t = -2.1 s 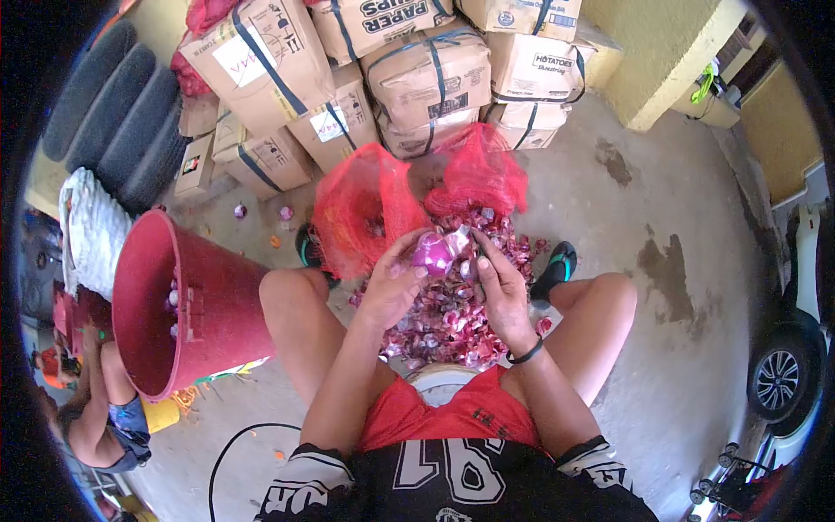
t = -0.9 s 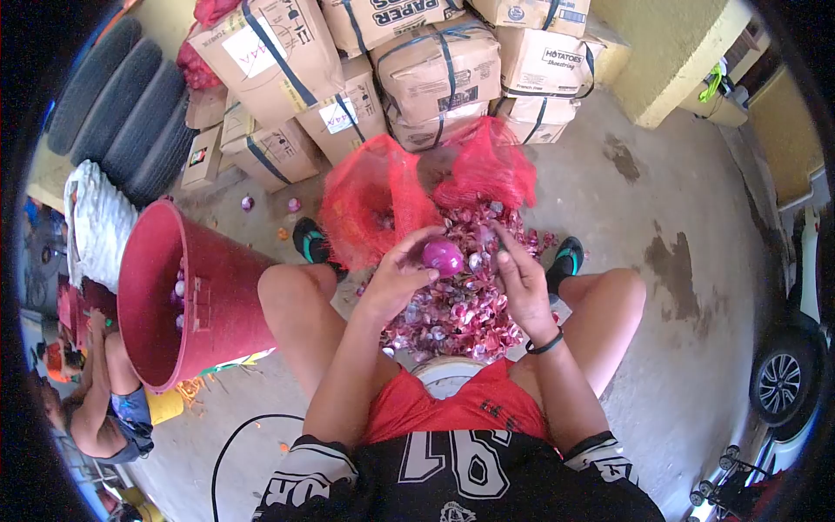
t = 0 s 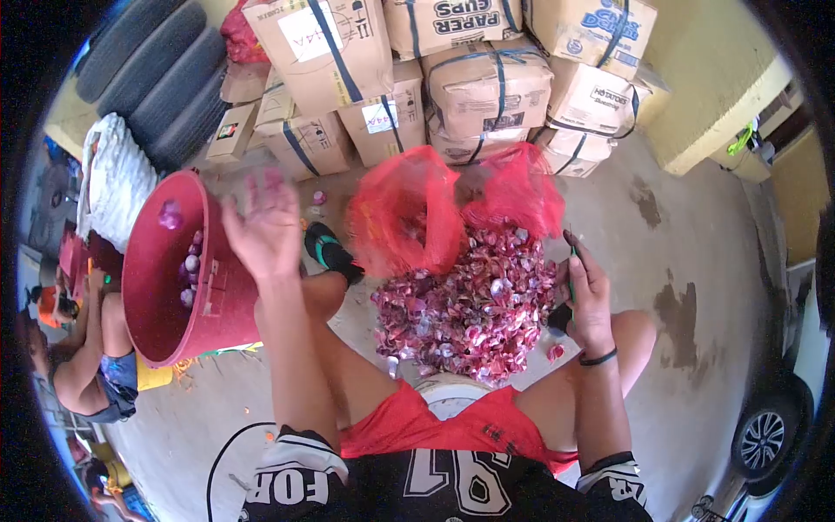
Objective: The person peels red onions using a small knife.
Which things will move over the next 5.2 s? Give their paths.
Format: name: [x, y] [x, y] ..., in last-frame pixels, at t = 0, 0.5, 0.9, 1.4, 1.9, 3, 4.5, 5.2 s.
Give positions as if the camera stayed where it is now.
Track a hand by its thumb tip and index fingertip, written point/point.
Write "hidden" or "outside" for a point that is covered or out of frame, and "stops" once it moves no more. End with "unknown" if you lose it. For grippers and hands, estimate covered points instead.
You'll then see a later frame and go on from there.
small green-handled knife: [574, 251] [557, 245] [559, 240] [542, 225] [509, 284] [491, 310] stops
red onion: hidden hidden hidden [400, 194] [469, 249] [468, 300] [458, 279] [467, 284]
left hand: [227, 199]/[252, 175] [424, 208]/[424, 204] [423, 228]/[421, 223] [414, 193]/[407, 188] [463, 264]/[458, 226] [461, 293]/[468, 282] [456, 293]/[447, 265] [469, 299]/[458, 271]
right hand: [572, 259]/[565, 240] [554, 253]/[554, 232] [557, 250]/[558, 229] [541, 241]/[541, 209] [508, 300]/[513, 257] [490, 317]/[491, 290] [488, 309]/[494, 288] [487, 316]/[497, 276]

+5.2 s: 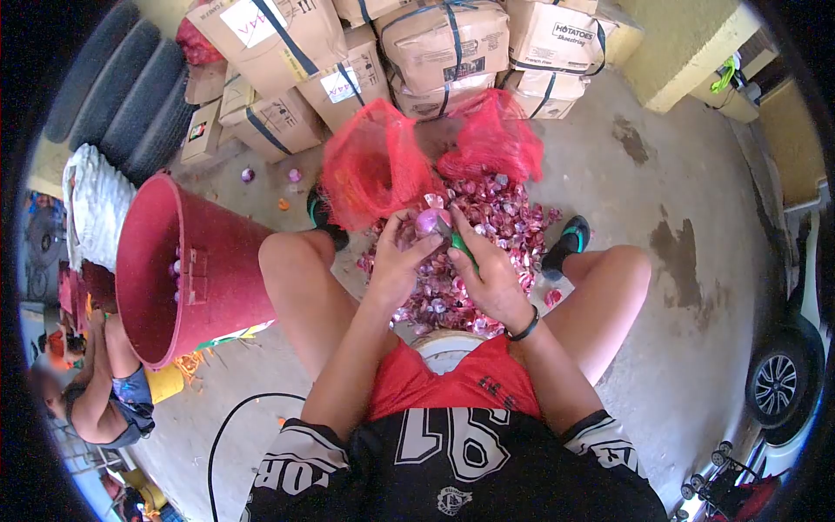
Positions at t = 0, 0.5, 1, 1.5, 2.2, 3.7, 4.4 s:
small green-handled knife: [457, 240] [470, 235] [458, 242] [455, 244] [462, 241] [513, 217] [525, 211]
red onion: [432, 224] [433, 220] [428, 224] [426, 223] [431, 225] [458, 244] [467, 242]
left hand: [436, 240]/[421, 214] [428, 236]/[423, 206] [422, 234]/[418, 205] [422, 238]/[408, 206] [434, 245]/[413, 208] [457, 256]/[461, 221] [459, 251]/[465, 216]
right hand: [455, 254]/[459, 210] [466, 249]/[461, 218] [456, 252]/[457, 211] [453, 258]/[455, 217] [460, 249]/[458, 214] [494, 218]/[505, 223] [508, 214]/[519, 209]

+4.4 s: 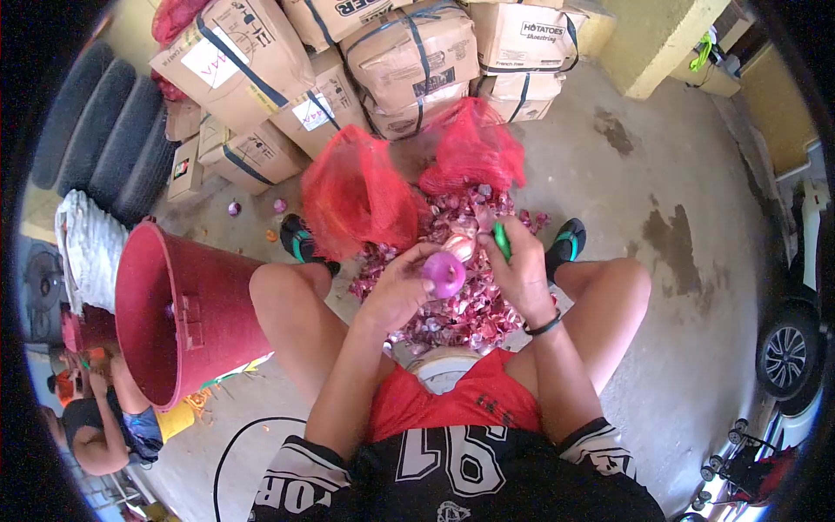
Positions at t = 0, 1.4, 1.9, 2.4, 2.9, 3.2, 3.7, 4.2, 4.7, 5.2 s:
small green-handled knife: [500, 235] [455, 276] [479, 255] [458, 251] [461, 250] [461, 239] [460, 228] [445, 272] [463, 272] [451, 278]
red onion: [442, 274] [428, 258] [419, 262] [152, 280] hidden hidden hidden hidden hidden hidden
red onion: hidden hidden hidden hidden hidden hidden [378, 178] [421, 252] [405, 242] [430, 260]
left hand: [434, 285]/[439, 246] [436, 267]/[428, 240] [430, 268]/[418, 245] [181, 218]/[195, 210] [384, 204]/[381, 198] [376, 195]/[370, 190] [377, 191]/[366, 161] [422, 272]/[411, 237] [407, 256]/[398, 228] [435, 276]/[423, 243]
right hand: [482, 240]/[493, 234] [454, 289]/[457, 247] [475, 266]/[477, 231] [461, 261]/[460, 238] [459, 259]/[463, 242] [462, 247]/[463, 228] [459, 240]/[458, 206] [441, 290]/[445, 237] [462, 283]/[459, 244] [450, 291]/[455, 244]

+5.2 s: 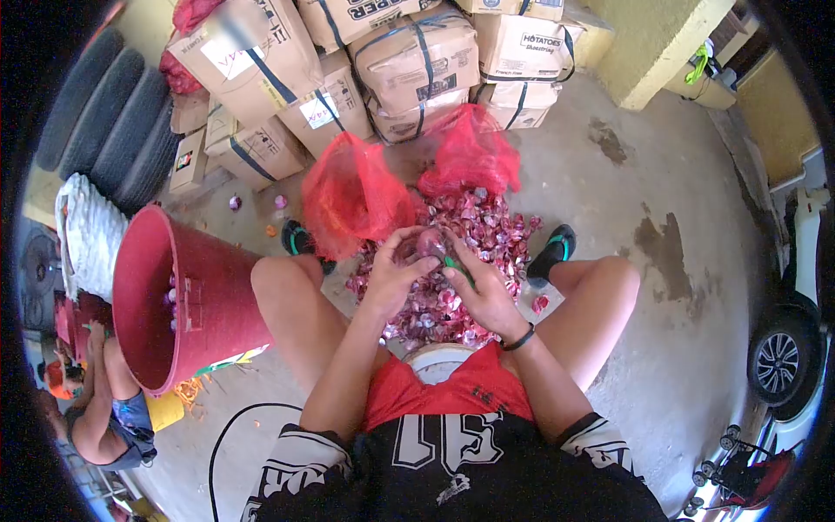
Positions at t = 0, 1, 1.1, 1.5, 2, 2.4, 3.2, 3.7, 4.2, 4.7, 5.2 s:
small green-handled knife: [450, 261] [458, 271] [460, 272] [467, 248] [446, 255] [466, 275] [499, 243] [444, 262] [466, 257] [466, 252] [458, 258]
left hand: [434, 260]/[424, 230] [429, 258]/[425, 233] [430, 262]/[428, 236] [424, 258]/[415, 231] [432, 253]/[414, 233] [418, 252]/[416, 224] [414, 251]/[423, 232] [422, 256]/[417, 236] [423, 258]/[417, 229] [428, 261]/[422, 232] [424, 249]/[419, 224]
right hand: [449, 273]/[454, 230] [464, 261]/[446, 244] [464, 263]/[447, 244] [465, 258]/[468, 236] [446, 266]/[447, 228] [464, 260]/[450, 236] [496, 230]/[492, 213] [442, 275]/[447, 232] [465, 274]/[463, 242] [468, 258]/[462, 231] [458, 270]/[460, 239]

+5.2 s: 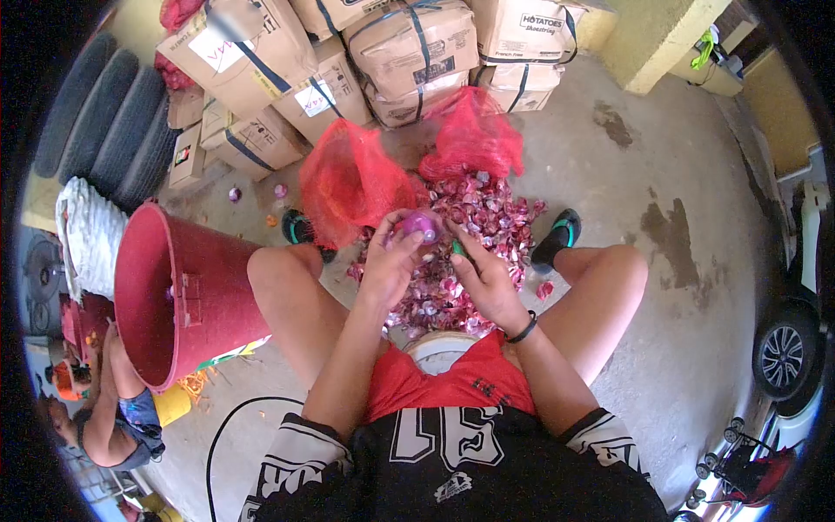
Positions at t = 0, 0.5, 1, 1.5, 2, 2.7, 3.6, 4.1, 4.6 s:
small green-handled knife: [455, 245] [453, 245] [458, 248] [469, 265] [491, 209] [471, 220] [474, 224] [463, 206] [459, 231]
red onion: [420, 228] [426, 232] [424, 230] [415, 223] [253, 199] hidden hidden hidden hidden
red onion: hidden hidden hidden hidden hidden hidden hidden [321, 176] [415, 209]
left hand: [420, 237]/[414, 211] [432, 246]/[419, 218] [429, 244]/[413, 213] [400, 221]/[412, 203] [232, 199]/[242, 191] [371, 182]/[374, 180] [372, 202]/[367, 195] [333, 173]/[314, 168] [413, 221]/[414, 188]
right hand: [455, 259]/[457, 225] [453, 254]/[449, 223] [456, 255]/[448, 224] [471, 243]/[457, 214] [493, 216]/[485, 193] [468, 231]/[466, 196] [475, 233]/[470, 213] [468, 218]/[460, 190] [459, 247]/[456, 208]

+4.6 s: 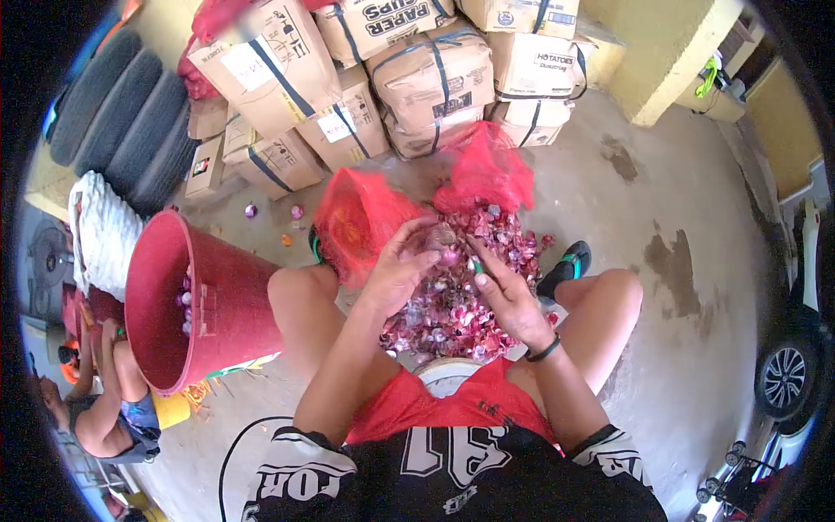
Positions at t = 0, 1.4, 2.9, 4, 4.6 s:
small green-handled knife: [476, 264] [475, 275] [475, 271] [486, 278] [477, 276]
red onion: [437, 241] [456, 269] [447, 259] stops
left hand: [436, 253]/[436, 222] [451, 269]/[449, 254] [451, 272]/[438, 250] [450, 261]/[442, 238] [456, 269]/[450, 246]

